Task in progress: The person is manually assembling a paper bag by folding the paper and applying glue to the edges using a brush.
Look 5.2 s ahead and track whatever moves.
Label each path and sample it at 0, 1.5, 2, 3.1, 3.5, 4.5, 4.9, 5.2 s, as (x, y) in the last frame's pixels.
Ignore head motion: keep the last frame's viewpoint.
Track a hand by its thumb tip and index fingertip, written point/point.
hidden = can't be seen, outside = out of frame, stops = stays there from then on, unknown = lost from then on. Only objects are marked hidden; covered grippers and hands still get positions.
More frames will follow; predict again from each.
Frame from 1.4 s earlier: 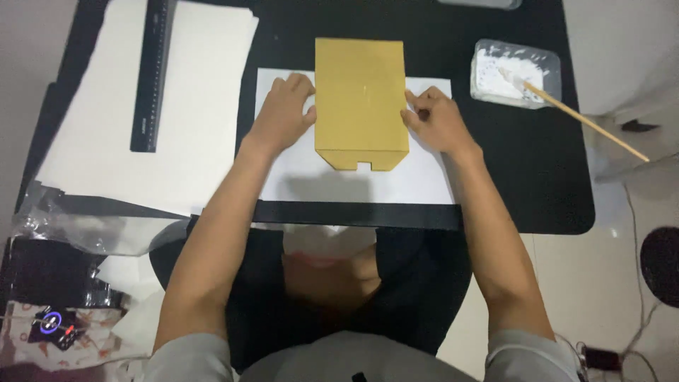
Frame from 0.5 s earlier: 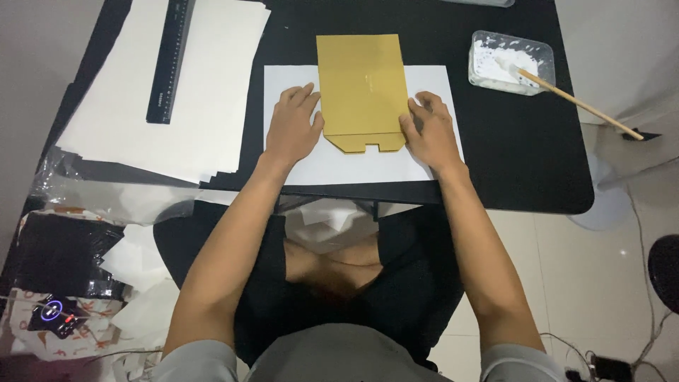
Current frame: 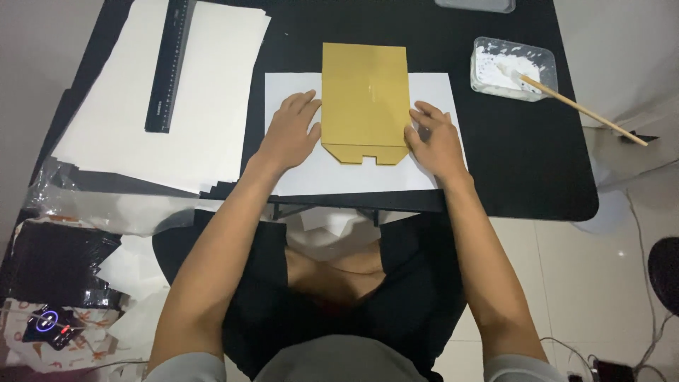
white paper sheet: (363, 135) (363, 135) (363, 135) (363, 135) (363, 135) (362, 128) (366, 125) (382, 128)
left hand: (318, 122)/(318, 102) (315, 128)/(319, 107) (316, 127)/(318, 113) (328, 126)/(319, 111) (327, 126)/(319, 112) (299, 116)/(288, 96) (281, 104)/(264, 93) (324, 91)/(318, 90)
right hand: (407, 128)/(411, 113) (403, 126)/(413, 112) (406, 127)/(412, 114) (380, 162)/(407, 112) (382, 163)/(408, 112) (380, 159)/(406, 113) (387, 153)/(409, 112) (402, 138)/(409, 110)

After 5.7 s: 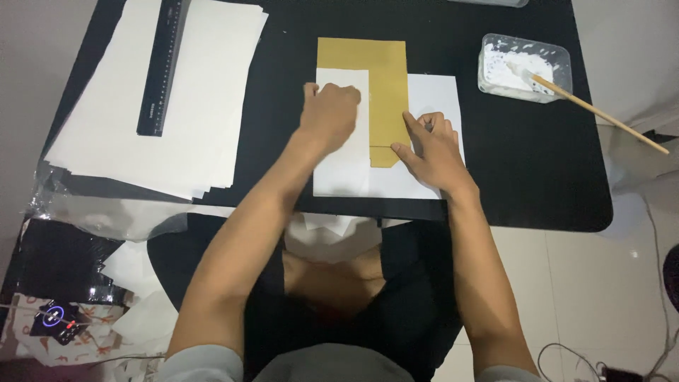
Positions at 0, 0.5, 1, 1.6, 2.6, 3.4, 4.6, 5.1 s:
left hand: (350, 111)/(352, 110) (352, 123)/(361, 105) (354, 124)/(363, 105) (355, 124)/(364, 104) (352, 129)/(352, 96) (348, 126)/(354, 98) (322, 235)/(324, 220) (360, 130)/(369, 103)
right hand: (396, 147)/(407, 119) (395, 149)/(406, 121) (424, 126)/(465, 94) (444, 108)/(447, 117) (374, 112)/(374, 74) (359, 116)/(359, 86) (362, 118)/(362, 88) (372, 116)/(376, 75)

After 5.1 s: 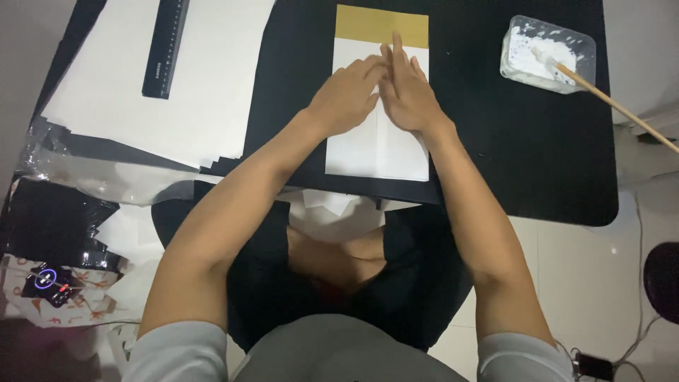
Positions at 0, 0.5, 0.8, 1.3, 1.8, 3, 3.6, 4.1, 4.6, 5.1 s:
yellow cardboard template: (382, 27) (382, 27) (382, 27) (382, 27) (343, 39) (354, 71) (355, 81) (347, 87) (342, 93) (342, 93)
white paper sheet: (379, 110) (379, 110) (379, 110) (379, 110) (367, 112) (401, 115) (394, 119) (391, 118) stops
wooden glue brush: (611, 102) (611, 102) (611, 102) (611, 102) (611, 102) (611, 102) (635, 81) (638, 23) (634, 32) (632, 28)
left hand: (374, 95)/(386, 67) (382, 103)/(385, 80) (380, 100)/(381, 77) (378, 103)/(380, 78) (370, 103)/(367, 85) (392, 86)/(404, 76) (396, 102)/(401, 79) (399, 97)/(394, 77) stops
right hand: (387, 82)/(396, 37) (401, 80)/(403, 42) (394, 102)/(423, 75) (394, 182)/(430, 146) (407, 197)/(416, 174) (551, 150)/(575, 141) (625, 79)/(645, 72) (634, 22)/(626, 22) (617, 33)/(610, 34) (613, 30)/(610, 26)

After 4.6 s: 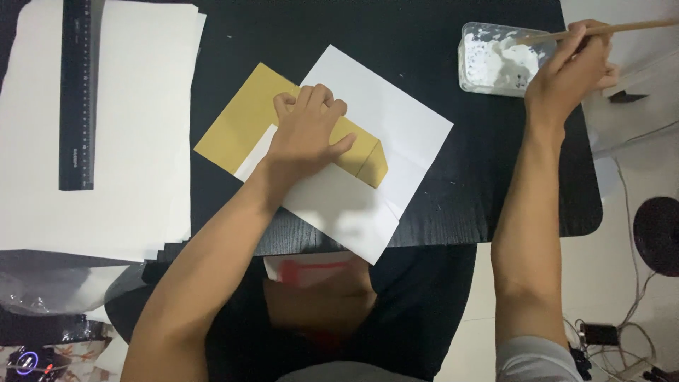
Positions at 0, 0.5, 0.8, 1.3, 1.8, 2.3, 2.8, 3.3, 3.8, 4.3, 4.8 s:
wooden glue brush: (596, 31) (593, 30) (593, 33) (577, 38) (500, 36) (431, 48) (424, 52) (424, 56) (422, 59) (430, 61) (435, 62)
left hand: (352, 137)/(341, 115) (350, 135)/(341, 110) (351, 134)/(341, 111) (353, 134)/(339, 112) (351, 133)/(338, 108) (350, 133)/(340, 100) stops
right hand: (577, 30)/(571, 27) (572, 30)/(569, 20) (574, 35)/(571, 22) (597, 41)/(577, 32) (481, 28)/(481, 26) (410, 44)/(410, 40) (401, 50)/(400, 45) (399, 53)/(398, 49) (397, 52)/(397, 51) (405, 54)/(402, 52) (407, 54)/(405, 55)

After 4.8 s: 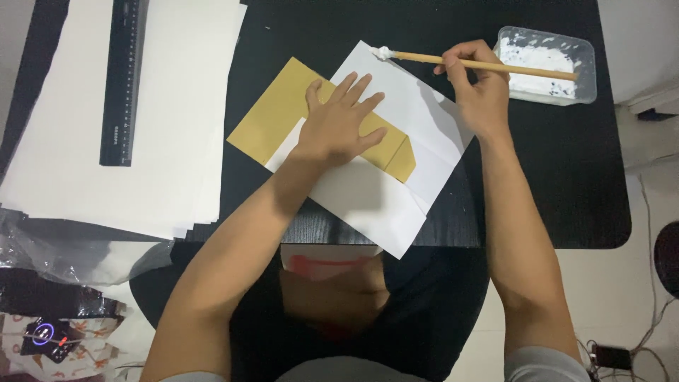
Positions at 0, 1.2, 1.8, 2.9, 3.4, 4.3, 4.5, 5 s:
wooden glue brush: (477, 65) (490, 71) (503, 83) (547, 110) (657, 68) (581, 37) (579, 38) (597, 59)
right hand: (448, 57)/(447, 58) (467, 73)/(458, 65) (476, 75)/(469, 78) (510, 106)/(504, 102) (646, 63)/(643, 60) (571, 31)/(570, 36) (571, 36)/(570, 38) (570, 54)/(570, 61)

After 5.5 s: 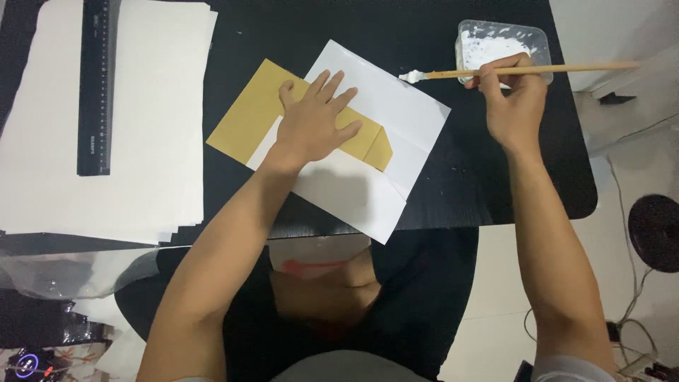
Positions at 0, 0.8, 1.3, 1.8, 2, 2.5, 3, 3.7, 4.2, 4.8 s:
wooden glue brush: (520, 70) (521, 88) (540, 95) (552, 101) (560, 109) (568, 115) (619, 66) (582, 30) (581, 25) (455, 29)
right hand: (483, 68)/(486, 70) (482, 87)/(485, 83) (507, 99)/(501, 91) (517, 97)/(509, 99) (521, 102)/(512, 102) (531, 115)/(519, 110) (596, 65)/(586, 63) (542, 30)/(538, 33) (544, 28)/(541, 30) (436, 25)/(432, 30)

